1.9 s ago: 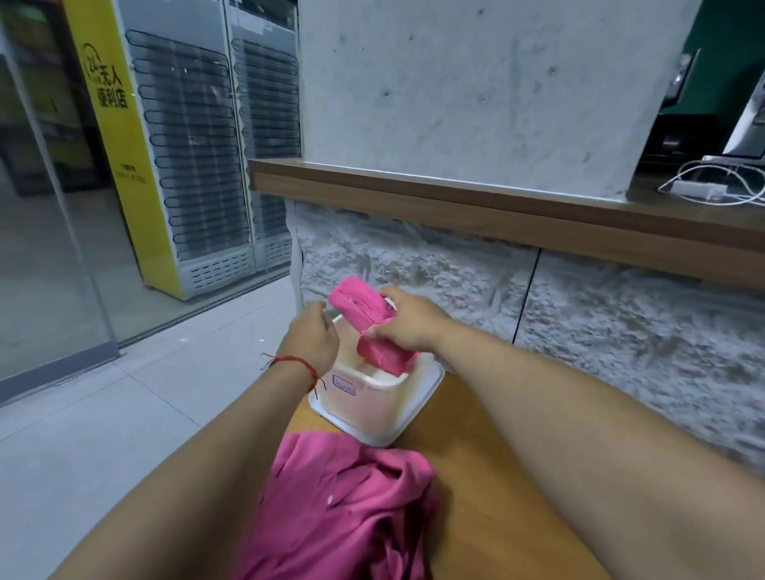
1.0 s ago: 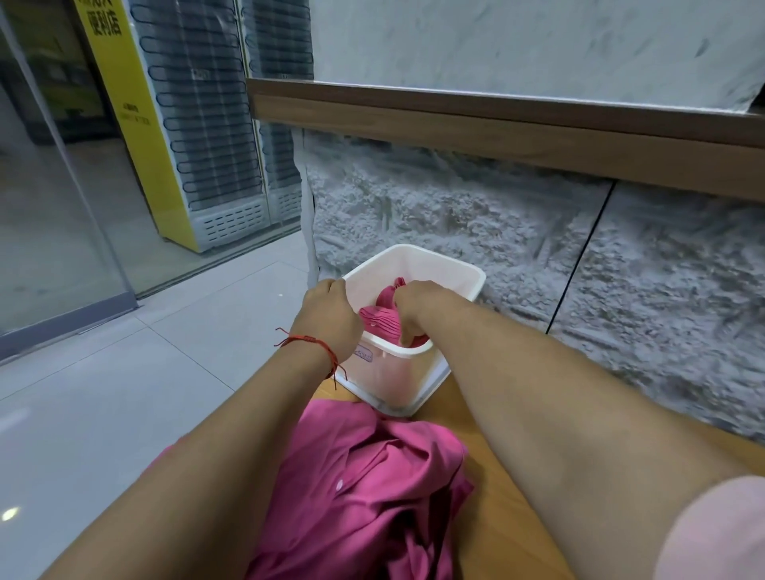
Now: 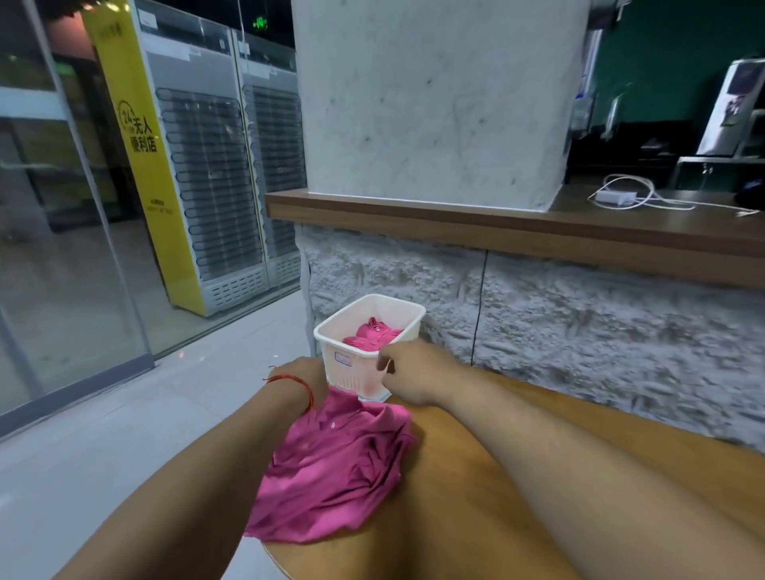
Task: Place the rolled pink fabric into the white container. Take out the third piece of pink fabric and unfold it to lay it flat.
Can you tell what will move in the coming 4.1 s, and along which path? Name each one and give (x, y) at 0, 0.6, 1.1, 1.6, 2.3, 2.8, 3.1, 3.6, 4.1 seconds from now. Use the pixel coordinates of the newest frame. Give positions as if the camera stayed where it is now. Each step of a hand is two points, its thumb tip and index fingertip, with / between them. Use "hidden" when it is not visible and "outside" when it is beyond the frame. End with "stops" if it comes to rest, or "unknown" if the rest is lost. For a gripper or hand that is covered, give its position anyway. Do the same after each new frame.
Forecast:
pink buttoned shirt: (347, 454) (417, 404) (748, 392) outside outside outside outside outside outside
left hand: (319, 381)/(316, 382) (497, 182)/(486, 213) outside unknown
right hand: (391, 377)/(378, 367) (441, 344)/(465, 272) outside unknown

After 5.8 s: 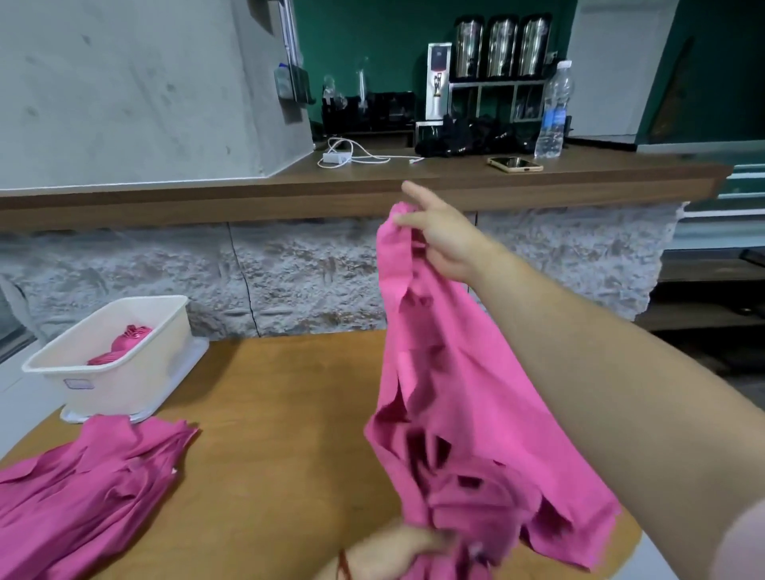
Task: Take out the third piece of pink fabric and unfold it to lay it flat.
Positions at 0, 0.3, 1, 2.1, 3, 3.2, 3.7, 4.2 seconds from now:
pink buttoned shirt: (460, 425) (420, 454) (405, 481) (389, 446) (371, 444) (366, 444) (358, 436) (367, 436)
left hand: outside/(454, 561) (383, 550)/(371, 505) (351, 402)/(392, 375) (353, 409)/(351, 382) (342, 412)/(338, 404) (385, 401)/(377, 387) (371, 403)/(355, 380) (366, 405)/(348, 380)
right hand: (394, 227)/(400, 191) (413, 314)/(406, 281) (443, 444)/(436, 441) (442, 381)/(424, 378) (460, 391)/(459, 386) (452, 395)/(465, 386) (486, 356)/(470, 342) (504, 335)/(486, 320)

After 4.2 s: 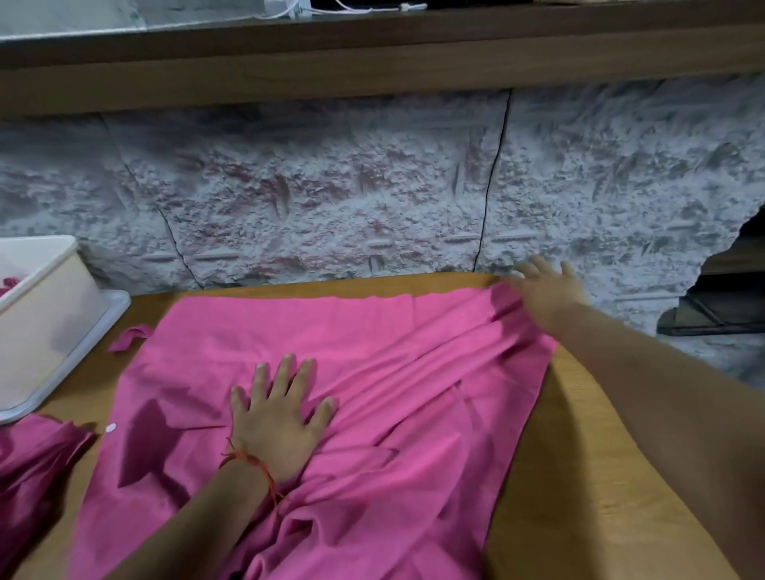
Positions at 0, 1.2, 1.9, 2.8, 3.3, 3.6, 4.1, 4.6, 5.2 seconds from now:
pink buttoned shirt: (335, 437) (339, 435) (336, 436) (340, 434) (334, 431) (337, 435) (318, 476) (307, 563) outside
left hand: (330, 400)/(309, 358) (323, 395)/(287, 358) (318, 412)/(280, 367) (216, 327)/(187, 313) (217, 308)/(179, 296) (190, 311)/(172, 301) (108, 509)/(102, 492) outside outside
right hand: (534, 292)/(509, 268) (481, 316)/(498, 308) (465, 316)/(493, 295) (299, 353)/(311, 318) (300, 353)/(310, 318) (298, 355)/(310, 320) (262, 393)/(272, 381) outside outside

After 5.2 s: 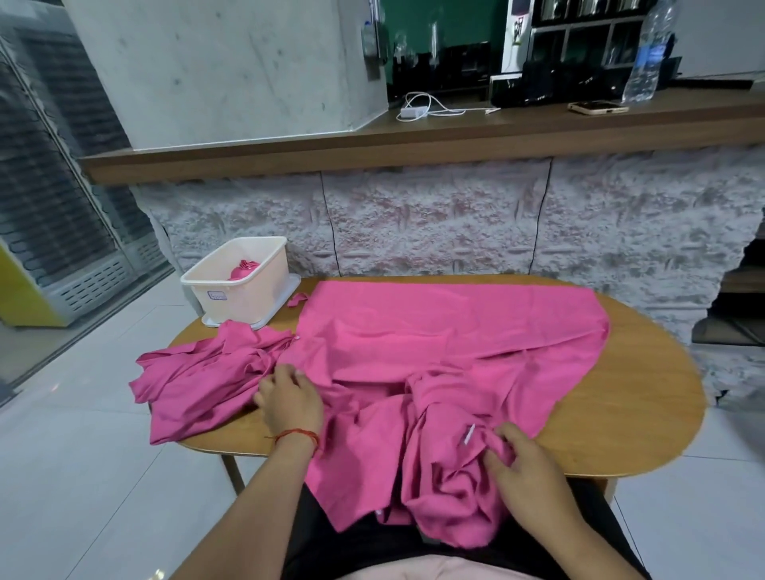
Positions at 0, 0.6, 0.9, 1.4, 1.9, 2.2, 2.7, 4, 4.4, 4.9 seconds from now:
pink buttoned shirt: (436, 377) (436, 378) (437, 375) (449, 396) (464, 382) (454, 371) (455, 368) (473, 393) (463, 393) (458, 395)
left hand: (295, 375)/(295, 376) (338, 413)/(338, 388) (399, 520)/(419, 478) (403, 451)/(402, 463) (315, 361)/(333, 357) (330, 374)/(298, 362) (322, 418)/(325, 412) (303, 489)/(287, 488) (286, 486)/(273, 484) (260, 508)/(265, 503)
right hand: (485, 455)/(486, 449) (548, 390)/(568, 378) (518, 392)/(547, 367) (567, 446)/(581, 453) (629, 320)/(599, 306) (545, 362)/(536, 357) (562, 449)/(529, 428) (363, 404)/(347, 382) (347, 414)/(338, 390) (348, 414)/(341, 391)

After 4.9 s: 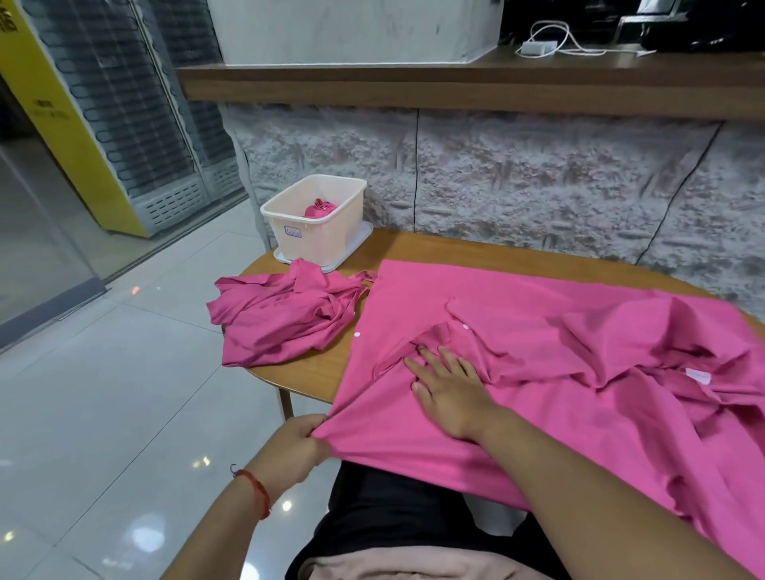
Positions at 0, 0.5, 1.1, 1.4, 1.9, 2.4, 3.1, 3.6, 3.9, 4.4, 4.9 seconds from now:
pink buttoned shirt: (550, 389) (542, 389) (530, 381) (515, 362) (476, 338) (454, 334) (448, 335) (457, 338) (472, 349) (463, 369) (457, 379)
left hand: (324, 455)/(329, 451) (309, 418)/(306, 427) (431, 323)/(422, 339) (393, 296)/(398, 313) (352, 350)/(364, 351) (347, 342)/(358, 340) (350, 340)/(342, 350) (351, 341)/(353, 361) (362, 363)/(367, 386) (331, 451)/(313, 449) (310, 424)/(306, 454)
right hand: (416, 380)/(409, 354) (414, 383)/(407, 356) (479, 321)/(486, 299) (473, 285)/(481, 289) (419, 236)/(412, 233) (398, 257)/(389, 253) (389, 260)/(382, 260) (379, 295)/(377, 286) (376, 332)/(374, 308) stops

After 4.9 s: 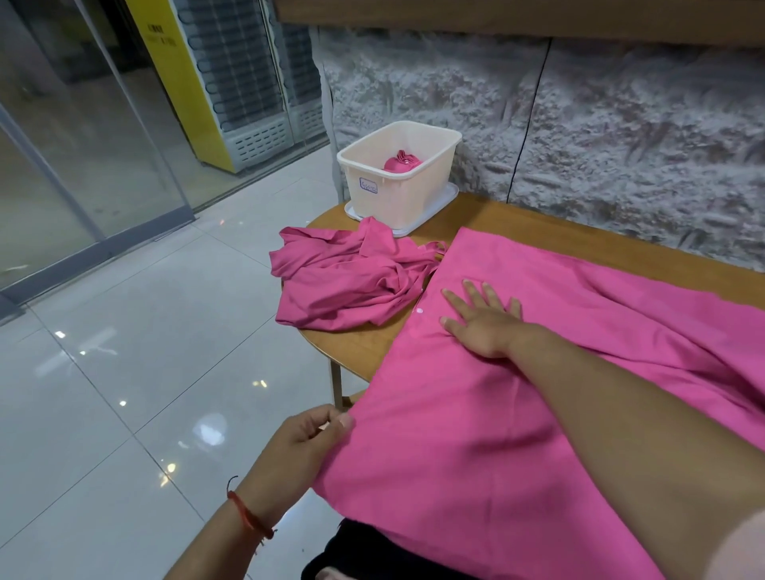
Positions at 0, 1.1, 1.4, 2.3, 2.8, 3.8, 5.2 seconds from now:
pink buttoned shirt: (538, 401) (529, 406) (533, 404) (567, 381) (631, 413) (657, 409) (650, 384)
left hand: (353, 415)/(345, 447) (321, 479)/(300, 503) (346, 453)/(325, 486) (458, 331)/(461, 334) (571, 308)/(561, 290) (582, 311)/(569, 282) (589, 311)/(561, 277)
right hand: (442, 318)/(444, 290) (439, 319)/(445, 289) (439, 319)/(445, 289) (480, 279)/(485, 264) (662, 329)/(647, 313) outside outside

